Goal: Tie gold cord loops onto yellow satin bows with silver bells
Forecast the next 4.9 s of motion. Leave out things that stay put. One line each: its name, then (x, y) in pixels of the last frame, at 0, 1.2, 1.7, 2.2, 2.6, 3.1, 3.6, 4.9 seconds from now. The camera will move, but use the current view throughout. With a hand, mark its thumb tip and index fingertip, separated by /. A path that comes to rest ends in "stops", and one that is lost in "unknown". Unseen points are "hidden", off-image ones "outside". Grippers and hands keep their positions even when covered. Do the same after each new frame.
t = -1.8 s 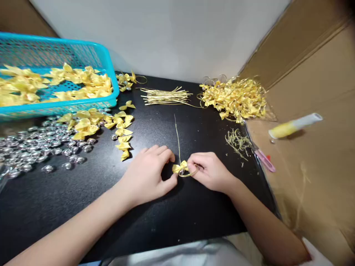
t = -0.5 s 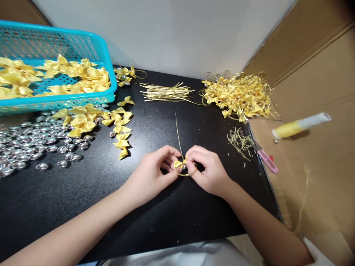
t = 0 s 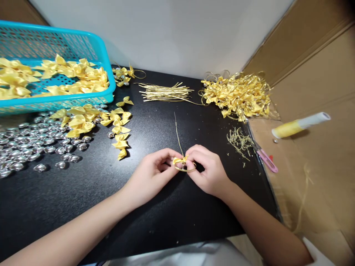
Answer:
yellow satin bow with silver bell and gold cord: (181, 162) (180, 163) (181, 162) (180, 160) (179, 159) (169, 146) (164, 143) (175, 161)
left hand: (185, 165)/(185, 163) (186, 170)/(182, 163) (184, 166)/(181, 165) (180, 164)/(176, 164) (181, 162)/(172, 158) (172, 149)/(166, 140) (164, 149)/(156, 136) (177, 166)/(164, 158)
right hand: (187, 161)/(188, 170) (186, 163)/(185, 172) (187, 160)/(191, 172) (183, 158)/(182, 153) (181, 165)/(178, 169) (221, 154)/(218, 161) (210, 155)/(211, 158) (212, 143)/(209, 147)

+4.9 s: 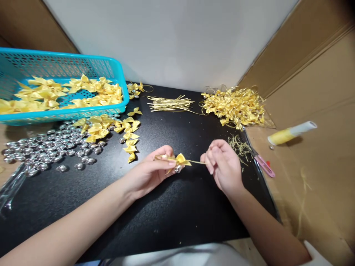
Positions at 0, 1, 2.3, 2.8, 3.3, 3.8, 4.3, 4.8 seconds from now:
left hand: (182, 165)/(170, 160) (184, 164)/(175, 163) (185, 165)/(177, 163) (185, 167)/(177, 164) (187, 168)/(177, 167) (185, 164)/(175, 164) (186, 165)/(179, 165) (182, 162)/(175, 161)
right hand: (211, 146)/(208, 151) (194, 164)/(191, 169) (195, 163)/(190, 168) (194, 163)/(189, 169) (190, 164)/(188, 171) (188, 161)/(186, 167) (185, 165)/(181, 161) (214, 159)/(212, 164)

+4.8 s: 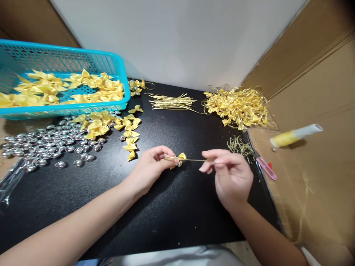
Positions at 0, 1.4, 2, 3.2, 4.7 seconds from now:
left hand: (182, 162)/(175, 161) (184, 161)/(180, 160) (183, 161)/(180, 155) (184, 160)/(184, 159) (180, 158)/(179, 161)
right hand: (215, 160)/(213, 165) (190, 170)/(188, 171) (196, 163)/(194, 166) (192, 168)/(188, 175) (187, 167)/(185, 172)

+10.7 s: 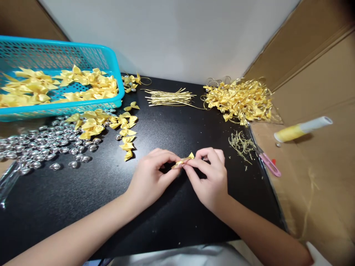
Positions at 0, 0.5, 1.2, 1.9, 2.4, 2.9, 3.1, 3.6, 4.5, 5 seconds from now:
yellow satin bow with silver bell and gold cord: (185, 160) (183, 162) (177, 157) (180, 170) (181, 172) (181, 172) (180, 170) (177, 167) (180, 165) (177, 162)
left hand: (179, 166)/(182, 166) (180, 164)/(180, 168) (177, 159)/(174, 162) (181, 167)/(176, 170) (182, 173)/(189, 177) (183, 176)/(189, 178) (186, 170)/(189, 175) (184, 166)/(189, 169) (180, 165)/(181, 164) (179, 155)/(174, 162)
right hand: (188, 161)/(184, 164) (185, 162)/(184, 164) (237, 144)/(242, 146) (228, 143)/(228, 145) (233, 149)/(227, 152) (236, 143)/(233, 146) (235, 143)/(230, 146) (227, 141)/(229, 142) (213, 152)/(210, 152) (219, 155)/(216, 156)

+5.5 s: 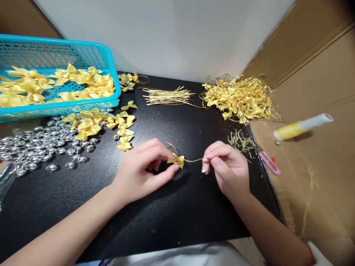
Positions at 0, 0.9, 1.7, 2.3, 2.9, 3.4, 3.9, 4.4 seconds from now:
yellow satin bow with silver bell and gold cord: (177, 160) (175, 160) (181, 174) (174, 171) (182, 182) (179, 183) (183, 189) (185, 183)
left hand: (176, 164)/(173, 161) (179, 151)/(183, 147) (184, 164)/(186, 171) (176, 159)/(180, 166) (187, 170)/(185, 182) (182, 169)/(188, 182) (189, 178)/(194, 186) (186, 177)/(193, 179)
right hand: (211, 158)/(208, 161) (182, 177)/(177, 181) (188, 162)/(182, 164) (181, 171)/(171, 157) (182, 165)/(180, 168) (186, 163)/(179, 158) (182, 169)/(180, 167) (184, 173)/(184, 177)

